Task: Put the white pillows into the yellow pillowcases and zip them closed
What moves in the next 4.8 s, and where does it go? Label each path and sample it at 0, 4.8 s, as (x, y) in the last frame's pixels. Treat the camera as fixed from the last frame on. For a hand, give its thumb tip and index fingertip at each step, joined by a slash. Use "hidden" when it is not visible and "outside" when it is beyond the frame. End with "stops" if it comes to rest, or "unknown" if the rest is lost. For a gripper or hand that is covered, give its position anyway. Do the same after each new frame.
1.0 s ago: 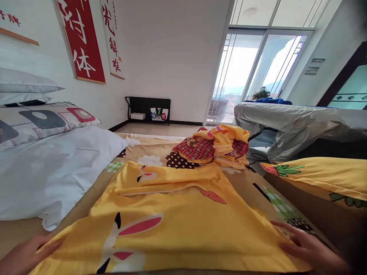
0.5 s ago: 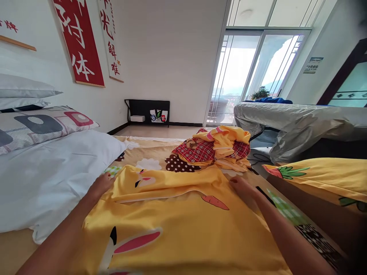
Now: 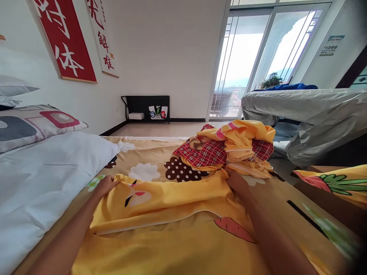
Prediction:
yellow rabbit-print pillowcase: (172, 233) (171, 246)

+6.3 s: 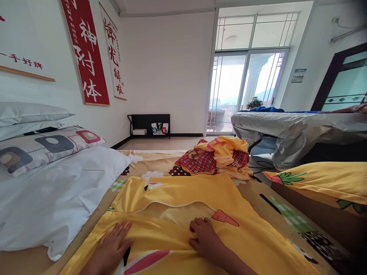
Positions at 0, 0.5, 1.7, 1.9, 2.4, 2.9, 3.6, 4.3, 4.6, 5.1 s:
yellow rabbit-print pillowcase: (172, 237) (175, 232) (182, 215) (182, 212) (182, 211) (178, 213) (181, 213) (180, 217) stops
left hand: (132, 237)/(130, 223) (150, 239)/(154, 222) (133, 180)/(131, 180) (131, 175)/(130, 176) (142, 173)/(141, 169) (160, 189)/(161, 184) (173, 203)/(176, 194) (155, 214)/(160, 202) (175, 206)/(176, 202) (174, 199)/(178, 197)
right hand: (194, 240)/(191, 238) (194, 226)/(189, 219) (225, 178)/(227, 180) (228, 175)/(230, 178) (227, 178)/(230, 179) (190, 189)/(189, 184) (189, 203)/(186, 194) (209, 204)/(203, 202) (181, 204)/(182, 208) (180, 198)/(178, 195)

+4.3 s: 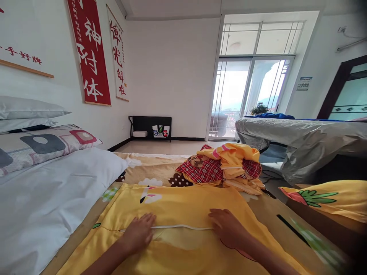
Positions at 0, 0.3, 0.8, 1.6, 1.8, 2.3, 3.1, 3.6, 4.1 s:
yellow rabbit-print pillowcase: (181, 241) (179, 243) (176, 235) (178, 229) (177, 229) (176, 230) (168, 235) (168, 240) (164, 250)
left hand: (150, 235)/(157, 218) (174, 225)/(176, 219) (174, 215)/(178, 213) (177, 220)/(180, 212) (177, 220)/(180, 212) (177, 220)/(180, 212) (176, 218)/(178, 207) (173, 215)/(174, 204) (173, 216)/(175, 206)
right hand: (216, 226)/(209, 222) (182, 223)/(183, 227) (180, 214)/(178, 210) (181, 195)/(178, 195) (179, 195)/(179, 197) (180, 196)/(180, 198) (176, 217)/(169, 207) (182, 232)/(180, 217) unknown

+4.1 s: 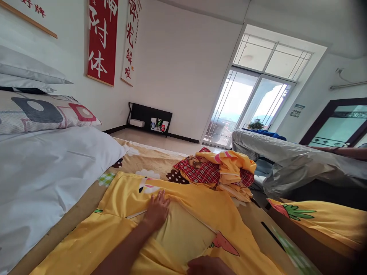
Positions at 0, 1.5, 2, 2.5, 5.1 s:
yellow rabbit-print pillowcase: (166, 241) (167, 255) stops
white pillow: (46, 180) (46, 180) (33, 177) (69, 167) outside

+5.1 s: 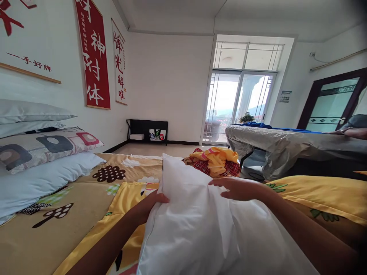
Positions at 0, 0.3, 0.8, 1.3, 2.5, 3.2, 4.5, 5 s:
yellow rabbit-print pillowcase: (126, 233) (126, 233) (126, 233) (126, 233) (165, 256) (132, 230) (145, 244) (143, 243)
white pillow: (215, 229) (213, 230) (212, 237) (231, 235) (243, 211) (231, 220) (235, 220) (233, 222)
left hand: (168, 200)/(175, 195) (170, 226)/(185, 202) (137, 227)/(138, 251) (159, 220)/(162, 241) (170, 257)/(177, 244) (158, 255)/(163, 258) (145, 231)/(144, 234) (144, 225)/(146, 226)
right hand: (225, 195)/(208, 186) (194, 180)/(184, 150) (191, 180)/(189, 170) (180, 199)/(181, 199) (223, 166)/(214, 163) (168, 209)/(163, 208) (163, 217)/(160, 211) (156, 229)/(155, 220)

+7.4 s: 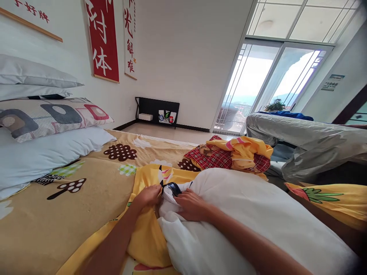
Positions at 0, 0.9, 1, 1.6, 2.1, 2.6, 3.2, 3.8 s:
yellow rabbit-print pillowcase: (146, 233) (149, 236) (149, 237) (148, 236) (149, 239) (149, 243) (157, 248) (156, 227)
white pillow: (249, 222) (247, 222) (245, 223) (246, 224) (245, 223) (243, 225) (262, 225) (271, 229)
left hand: (158, 199)/(162, 193) (162, 187)/(163, 188) (162, 183)/(161, 183) (165, 186)/(164, 185) (165, 182)/(166, 182) (169, 190)/(169, 191) (171, 196)/(172, 193) (191, 269)/(186, 272)
right hand: (175, 212)/(178, 208) (180, 214)/(181, 215) (174, 213)/(175, 213) (172, 200)/(167, 193) (176, 202)/(173, 204) (177, 185)/(172, 184) (198, 242)/(182, 226) (186, 214)/(173, 211)

